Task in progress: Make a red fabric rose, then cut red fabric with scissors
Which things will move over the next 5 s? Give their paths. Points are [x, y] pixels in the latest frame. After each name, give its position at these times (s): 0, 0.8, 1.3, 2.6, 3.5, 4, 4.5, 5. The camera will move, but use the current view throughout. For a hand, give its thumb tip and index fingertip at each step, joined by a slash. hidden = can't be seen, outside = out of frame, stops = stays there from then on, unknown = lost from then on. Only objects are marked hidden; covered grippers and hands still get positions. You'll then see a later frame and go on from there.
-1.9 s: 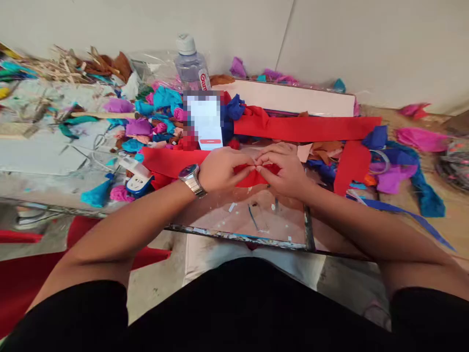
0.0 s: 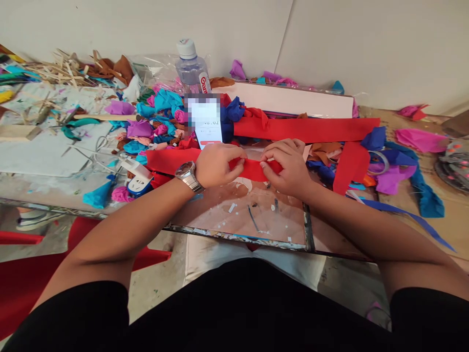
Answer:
red fabric strip: [248, 170] [248, 180] [248, 183] [246, 181] [250, 180] [249, 178] [248, 177] [247, 181]
left hand: [241, 163]/[244, 162] [246, 172]/[245, 175] [247, 174]/[245, 180] [247, 171]/[247, 177] [250, 170]/[249, 175] [250, 169]/[248, 169] [244, 170]/[243, 174] [246, 175]/[243, 181]
right hand: [262, 162]/[264, 164] [257, 169]/[256, 170] [255, 172]/[254, 173] [256, 171]/[253, 170] [256, 169]/[257, 170] [257, 169]/[258, 170] [260, 169]/[260, 170] [254, 172]/[255, 173]

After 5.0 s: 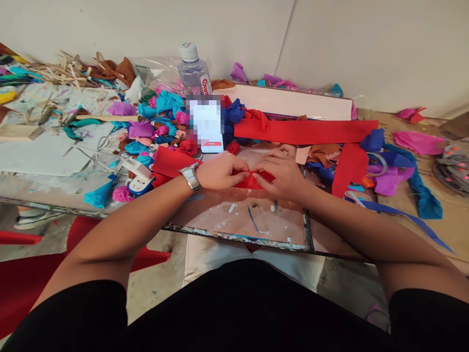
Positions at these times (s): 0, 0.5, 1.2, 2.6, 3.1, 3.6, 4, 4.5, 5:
right hand: [254, 173]/[254, 174] [254, 172]/[253, 173] [256, 170]/[250, 165] [259, 171]/[256, 169] [256, 172]/[255, 174] [254, 171]/[254, 172] [256, 171]/[254, 171] [258, 175]/[252, 175] [256, 172]/[255, 173]

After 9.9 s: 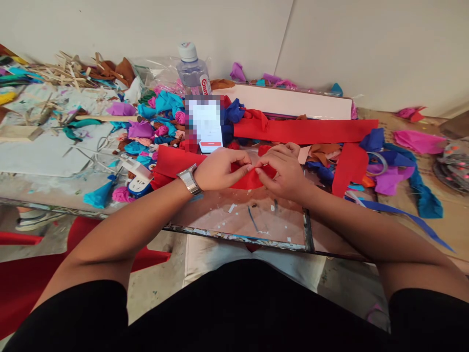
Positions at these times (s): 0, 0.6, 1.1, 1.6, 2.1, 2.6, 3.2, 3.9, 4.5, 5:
red fabric strip: [248, 181] [249, 182] [248, 177] [246, 167] [249, 164] [250, 171] [250, 164] [251, 172] [249, 171] [247, 166]
left hand: [251, 168]/[247, 172] [251, 171]/[252, 171] [244, 171]/[247, 171] [235, 158]/[242, 154] [236, 157]/[244, 151] [242, 164]/[244, 165] [237, 156]/[240, 155] [245, 162]/[246, 161] [241, 162]/[240, 165] [236, 152]/[232, 161]
right hand: [256, 169]/[258, 170] [259, 171]/[259, 173] [259, 169]/[262, 172] [267, 160]/[270, 163] [272, 155]/[273, 158] [266, 165]/[267, 167] [270, 158]/[271, 161] [263, 167]/[265, 168] [265, 164]/[268, 166] [270, 158]/[272, 160]

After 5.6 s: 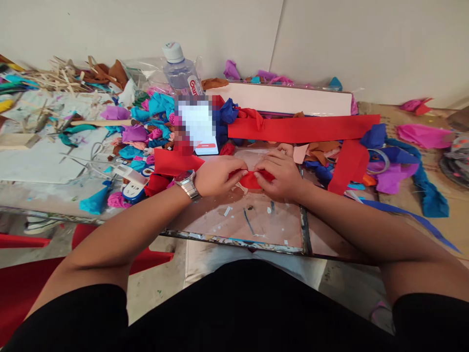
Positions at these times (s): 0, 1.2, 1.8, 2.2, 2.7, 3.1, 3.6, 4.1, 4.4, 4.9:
right hand: [255, 174]/[255, 174] [258, 177]/[256, 176] [252, 176]/[257, 181] [251, 176]/[254, 177] [252, 175]/[250, 173] [255, 174]/[248, 172] [254, 176]/[246, 176] [254, 176]/[249, 174] stops

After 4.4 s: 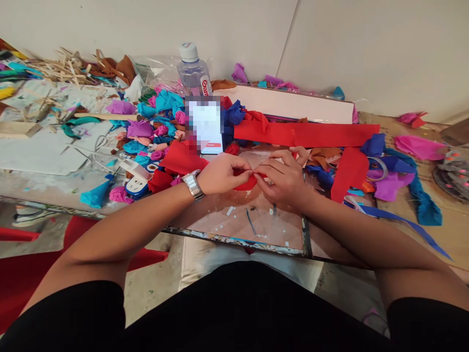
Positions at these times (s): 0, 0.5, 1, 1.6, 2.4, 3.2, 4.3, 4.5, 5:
left hand: [250, 173]/[247, 180] [252, 174]/[248, 176] [251, 170]/[247, 171] [251, 173]/[248, 176] [240, 172]/[239, 173] [231, 160]/[233, 163] [247, 180]/[243, 186] [249, 180]/[245, 186] [242, 179]/[245, 182]
right hand: [259, 174]/[255, 174] [256, 173]/[256, 175] [255, 173]/[256, 173] [257, 174]/[258, 176] [263, 170]/[265, 173] [264, 171]/[265, 173] [255, 178]/[254, 178] stops

